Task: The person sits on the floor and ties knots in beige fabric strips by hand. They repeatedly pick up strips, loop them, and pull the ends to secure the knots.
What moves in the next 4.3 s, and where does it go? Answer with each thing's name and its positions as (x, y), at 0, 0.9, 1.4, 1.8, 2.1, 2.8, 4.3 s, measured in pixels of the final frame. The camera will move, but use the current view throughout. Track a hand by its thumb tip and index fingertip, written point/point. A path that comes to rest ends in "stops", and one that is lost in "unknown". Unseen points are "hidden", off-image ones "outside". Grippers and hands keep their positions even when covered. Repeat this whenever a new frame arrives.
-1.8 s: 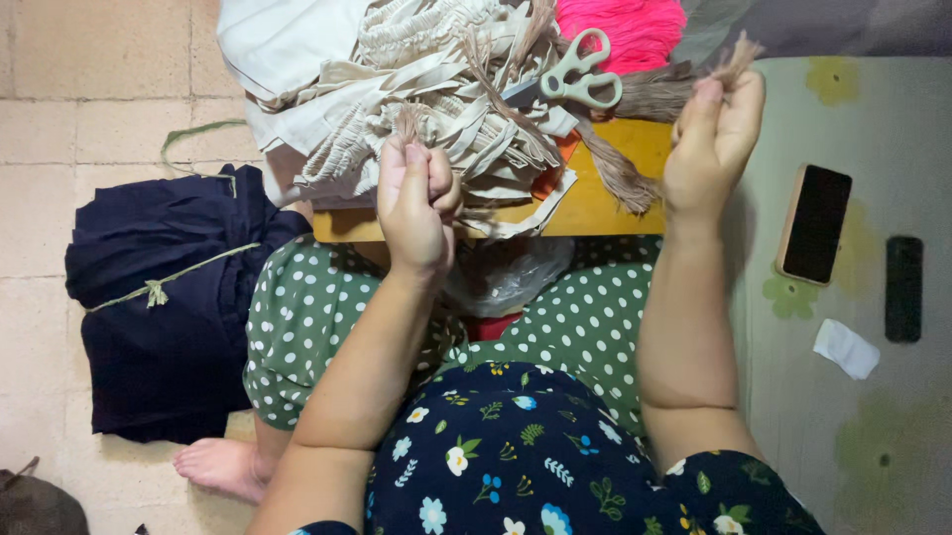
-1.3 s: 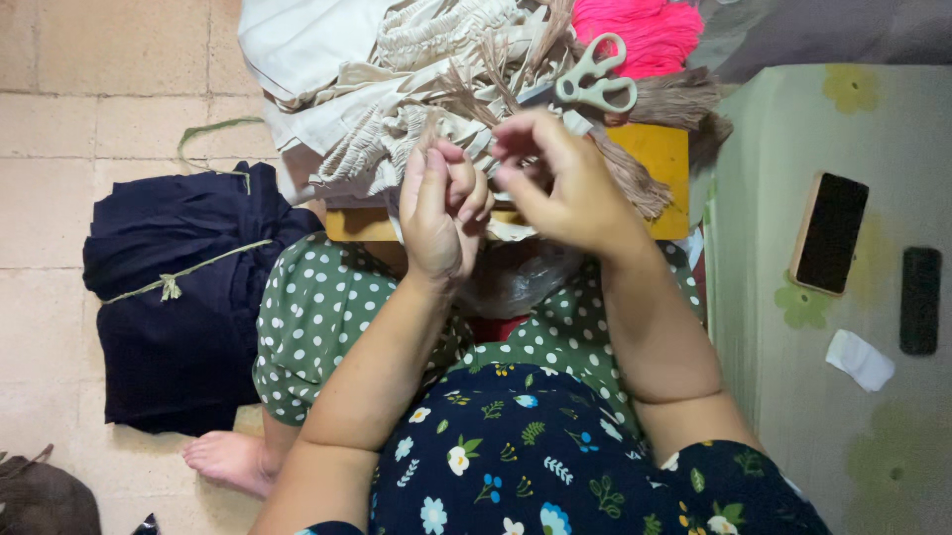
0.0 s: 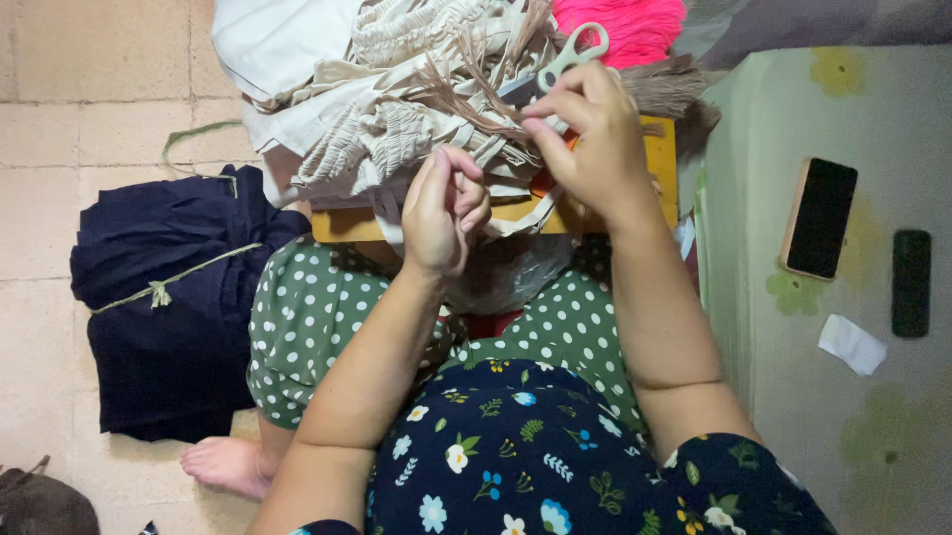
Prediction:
brown thread bundle with frayed ends: (479, 116) (469, 138) (493, 145) (490, 141) (480, 146) (455, 147) (453, 152)
left hand: (443, 152)/(473, 175) (445, 120)/(477, 124) (493, 166)/(509, 187) (489, 155)/(502, 159) (474, 145)/(483, 159) (469, 142)/(471, 148) (479, 147)/(477, 147)
right hand: (528, 119)/(530, 112) (521, 168)/(517, 162) (511, 142)/(503, 158) (507, 140)/(508, 151) (508, 139)/(508, 152) (507, 144)/(510, 158) (502, 154)/(496, 150)

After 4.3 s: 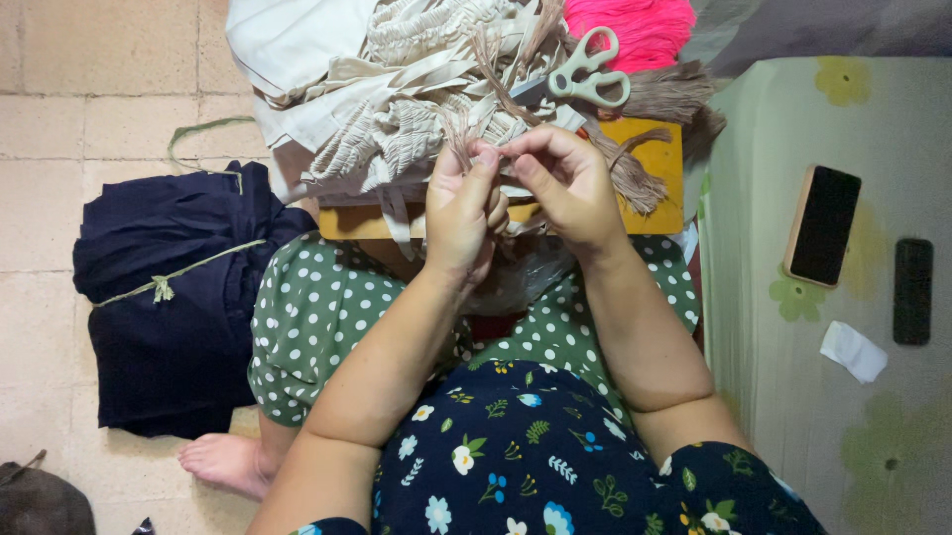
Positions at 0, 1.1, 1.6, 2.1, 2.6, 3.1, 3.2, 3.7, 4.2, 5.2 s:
brown thread bundle with frayed ends: (469, 152) (470, 154) (400, 147) (453, 158) (459, 159) (467, 160) (461, 162) (445, 157) (453, 166) (539, 170)
left hand: (489, 148)/(487, 149) (487, 151)/(487, 150) (418, 135)/(415, 140) (476, 151)/(470, 160) (483, 153)/(476, 160) (492, 162)/(489, 170) (485, 161)/(483, 169) (460, 151)/(459, 169) (438, 151)/(479, 163) (526, 189)/(541, 197)
right hand: (512, 155)/(506, 151) (530, 141)/(532, 142) (687, 79)/(696, 92) (479, 88)/(483, 89) (498, 161)/(498, 141) (551, 101)/(549, 108) (570, 87)/(574, 96) (700, 35)/(710, 42) (538, 61)/(542, 66) (555, 118)/(529, 104)

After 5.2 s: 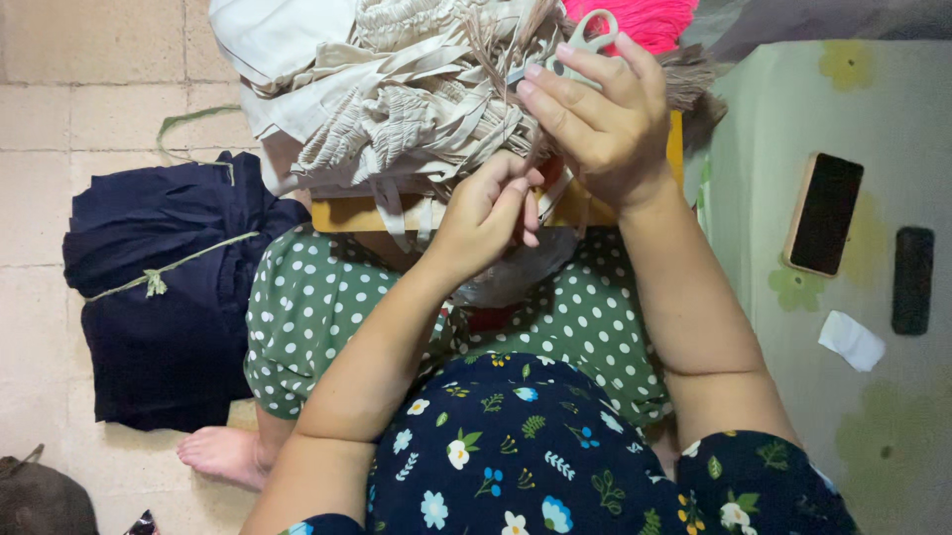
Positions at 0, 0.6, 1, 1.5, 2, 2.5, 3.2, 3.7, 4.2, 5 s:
brown thread bundle with frayed ends: (535, 160) (535, 162) (529, 165) (536, 149) (545, 166) (547, 154) (536, 154) (523, 144) (519, 141) (523, 155)
left hand: (522, 181)/(537, 188) (511, 179)/(526, 177) (534, 176)/(548, 156) (524, 169)/(544, 183) (537, 164)/(550, 186) (528, 162)/(545, 181) (523, 170)/(537, 182) (519, 162)/(523, 111) (517, 162)/(539, 155) (523, 171)/(524, 174)
right hand: (551, 107)/(524, 92) (535, 99)/(512, 91) (536, 81)/(526, 81) (563, 79)/(541, 66) (538, 160)/(523, 126) (578, 153)/(560, 128) (546, 128)/(539, 124) (525, 146)/(525, 142) (516, 137)/(514, 125) (522, 155)/(523, 144)

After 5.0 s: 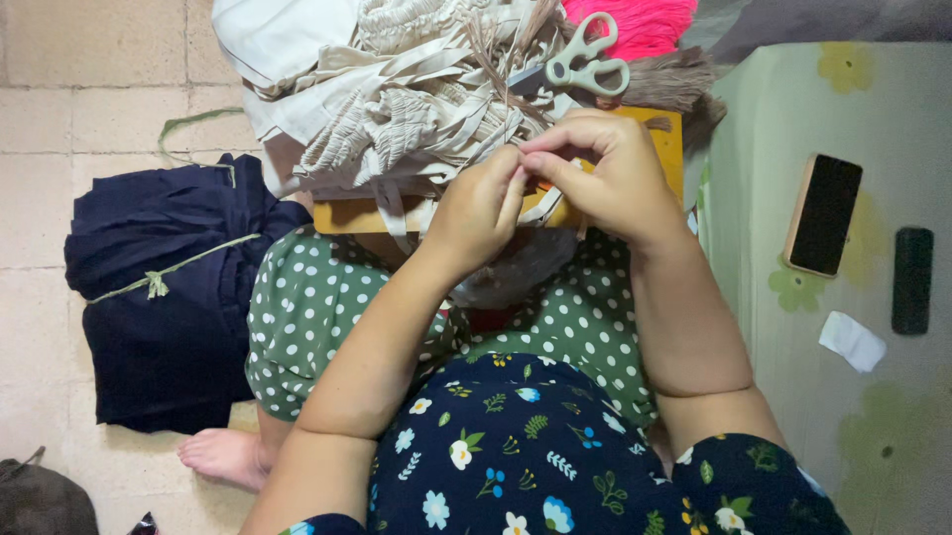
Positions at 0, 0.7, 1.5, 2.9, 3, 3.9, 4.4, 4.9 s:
brown thread bundle with frayed ends: (524, 156) (567, 144) (534, 135) (516, 163) (514, 166) (514, 168) (498, 174) (507, 176)
left hand: (524, 172)/(525, 175) (555, 200)/(556, 193) (504, 146)/(507, 149) (509, 168)/(503, 162) (510, 171)/(506, 166) (503, 183)/(510, 174) (487, 179)/(487, 166) (500, 166)/(508, 183)
right hand: (523, 156)/(524, 146) (615, 105)/(616, 103) (568, 92)/(569, 92) (542, 146)/(517, 128) (534, 157)/(521, 143) (520, 173)/(518, 152) (518, 166)/(512, 166) (510, 166)/(506, 165)

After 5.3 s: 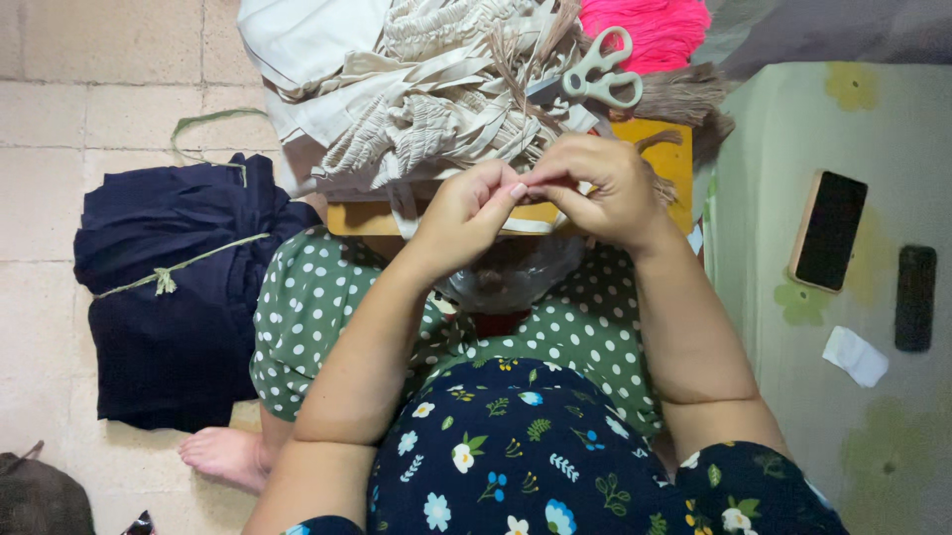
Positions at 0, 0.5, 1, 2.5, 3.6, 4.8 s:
brown thread bundle with frayed ends: (528, 189) (514, 155) (512, 153) (526, 134) (503, 144) (523, 147)
left hand: (518, 185)/(522, 202) (493, 175)/(496, 186) (491, 170)/(490, 183) (509, 133)/(514, 145) (494, 131)/(501, 144) (518, 156)/(523, 167)
right hand: (523, 183)/(521, 184) (548, 117)/(552, 120) (525, 118)/(537, 125) (538, 151)/(508, 97) (526, 154)/(505, 157) (528, 141)/(519, 126)

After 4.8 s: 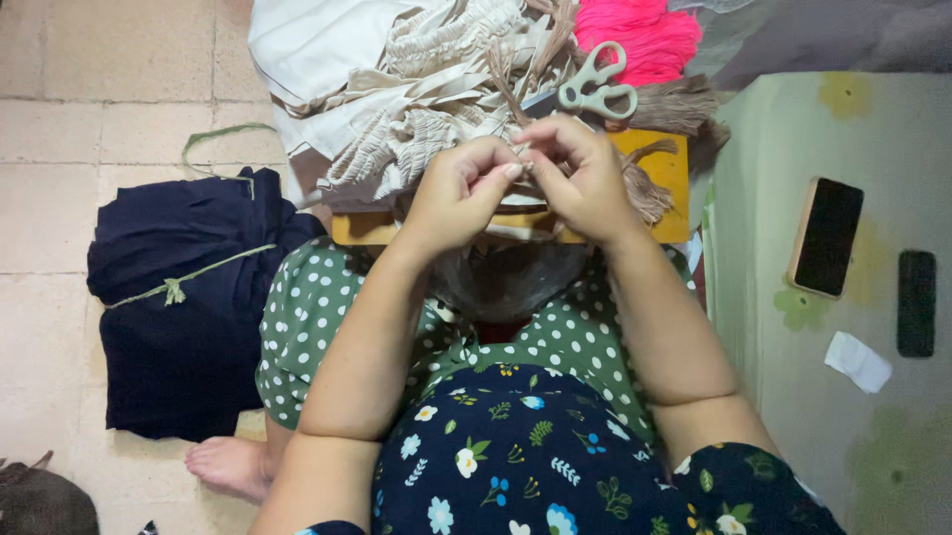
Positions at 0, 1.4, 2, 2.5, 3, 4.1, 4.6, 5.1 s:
brown thread bundle with frayed ends: (522, 158) (507, 150) (516, 165) (511, 174) (512, 176) (513, 180) (508, 172) (505, 187)
left hand: (518, 166)/(523, 176) (503, 161)/(496, 162) (514, 167)/(512, 166) (509, 171)/(508, 173) (513, 177)/(510, 179) (508, 174)/(505, 182) (487, 159)/(491, 173) (506, 175)/(507, 181)
right hand: (527, 152)/(518, 138) (517, 141)/(511, 147) (524, 161)/(518, 162) (514, 169)/(512, 167) (521, 171)/(522, 175) (515, 175)/(517, 173) (532, 159)/(535, 171) (508, 191)/(513, 194)

